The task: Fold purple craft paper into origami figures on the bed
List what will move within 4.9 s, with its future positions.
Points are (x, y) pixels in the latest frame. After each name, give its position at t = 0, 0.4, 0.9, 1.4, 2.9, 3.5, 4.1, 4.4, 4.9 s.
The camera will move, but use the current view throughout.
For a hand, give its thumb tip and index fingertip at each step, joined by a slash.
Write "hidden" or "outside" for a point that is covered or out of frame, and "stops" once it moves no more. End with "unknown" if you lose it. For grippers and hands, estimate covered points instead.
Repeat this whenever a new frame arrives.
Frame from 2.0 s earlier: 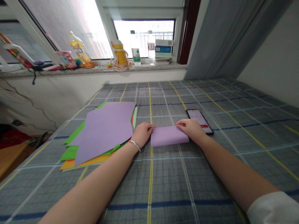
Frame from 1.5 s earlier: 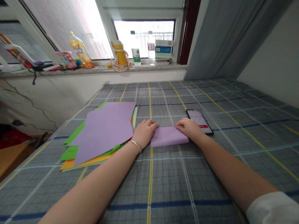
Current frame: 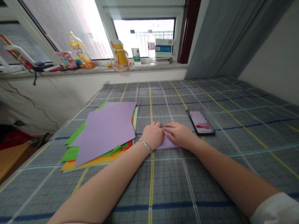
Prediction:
left hand: (164, 133)/(161, 134) (164, 136)/(162, 133) (168, 141)/(166, 126) (166, 149)/(164, 129) (162, 143)/(167, 137) (167, 150)/(168, 143) (168, 145)/(168, 143) stops
right hand: (167, 133)/(164, 130) (166, 139)/(163, 127) (164, 146)/(164, 125) (167, 151)/(164, 127) (177, 143)/(169, 138) (173, 149)/(172, 147) (174, 143)/(173, 145) (174, 142)/(173, 144) (179, 143)/(178, 144)

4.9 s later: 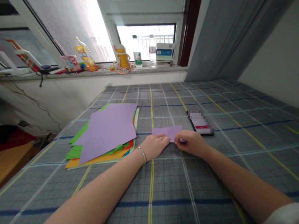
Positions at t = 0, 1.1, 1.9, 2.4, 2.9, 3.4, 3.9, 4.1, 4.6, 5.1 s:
left hand: (166, 143)/(167, 142) (167, 142)/(166, 141) (167, 139)/(166, 138) (168, 140)/(166, 141) (168, 140)/(166, 141) (165, 140)/(163, 142) (160, 140)/(159, 142) (160, 141)/(158, 143) (160, 143)/(160, 138) (160, 140)/(159, 142)
right hand: (179, 142)/(177, 144) (189, 137)/(188, 138) (173, 138)/(174, 140) (171, 140)/(171, 142) (175, 140)/(175, 142) (180, 139)/(180, 142) (183, 140)/(183, 142) (183, 141)/(183, 142) (183, 141)/(182, 142) (181, 139)/(180, 140)

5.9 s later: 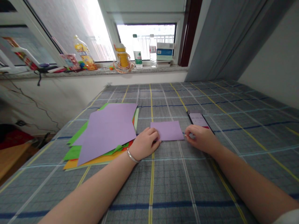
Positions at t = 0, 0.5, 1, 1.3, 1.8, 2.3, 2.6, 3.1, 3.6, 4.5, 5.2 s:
small folded purple paper: (167, 131) (168, 131) (167, 128) (169, 129) (171, 135) (170, 136) (171, 136) (171, 135) (171, 131) (168, 128) (169, 128)
left hand: (159, 140)/(158, 140) (157, 136)/(156, 126) (156, 135)/(154, 125) (154, 132)/(154, 127) (160, 142)/(165, 139) (161, 145)/(161, 139) (159, 141)/(159, 140) (160, 138)/(157, 139) (156, 132)/(154, 130) (157, 139)/(156, 138) (160, 138)/(157, 140)
right hand: (188, 136)/(187, 136) (181, 139)/(180, 131) (184, 136)/(182, 124) (186, 131)/(184, 127) (187, 133)/(181, 131) (187, 136)/(181, 131) (185, 135)/(186, 133) (177, 147)/(173, 146) (175, 147)/(167, 144) (173, 137)/(177, 142) (173, 133)/(176, 133)

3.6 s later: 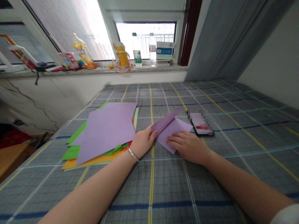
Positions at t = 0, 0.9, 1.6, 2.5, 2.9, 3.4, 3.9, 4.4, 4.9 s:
small folded purple paper: (171, 131) (168, 128) (169, 128) (168, 128) (167, 126) stops
left hand: (156, 132)/(154, 130) (157, 138)/(156, 138) (160, 138)/(157, 140) (153, 141)/(156, 139) (157, 139)/(157, 138) (158, 139)/(156, 130) (154, 135)/(144, 115) (162, 138)/(163, 134) (164, 136)/(168, 132)
right hand: (175, 147)/(167, 144) (173, 137)/(177, 142) (173, 133)/(175, 133) (172, 132)/(175, 133) (173, 133)/(176, 132) (173, 132)/(174, 130) (170, 133)/(172, 131) stops

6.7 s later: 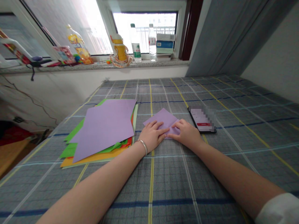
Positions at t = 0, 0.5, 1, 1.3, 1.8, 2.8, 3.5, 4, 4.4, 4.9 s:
left hand: (166, 135)/(169, 130) (166, 138)/(169, 130) (163, 138)/(168, 130) (162, 137)/(167, 130) (158, 136)/(165, 131) (168, 139)/(169, 136) (172, 137)/(167, 137) (167, 133)/(166, 134) (164, 129)/(164, 132) (163, 130)/(163, 132)
right hand: (169, 135)/(173, 129) (173, 137)/(178, 126) (180, 138)/(190, 133) (181, 137)/(195, 139) (189, 138)/(199, 144) (173, 138)/(173, 138) (174, 134)/(174, 137) (181, 134)/(180, 136) (188, 131)/(186, 133) (189, 131)/(188, 133)

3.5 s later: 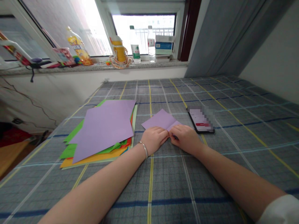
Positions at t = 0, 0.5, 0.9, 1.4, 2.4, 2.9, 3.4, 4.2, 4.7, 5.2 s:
left hand: (170, 137)/(166, 138) (166, 133)/(165, 134) (163, 130)/(162, 132) (162, 130)/(162, 132) (168, 136)/(165, 137) (167, 134)/(163, 136) (164, 134)/(160, 136) (161, 136)/(159, 135) (164, 135)/(166, 130) (161, 135)/(164, 128)
right hand: (173, 134)/(173, 137) (179, 134)/(178, 136) (186, 131)/(185, 133) (187, 131)/(186, 132) (171, 136)/(173, 138) (176, 133)/(178, 136) (181, 132)/(182, 134) (185, 131)/(185, 133) (179, 134)/(181, 137) (174, 139)/(178, 140)

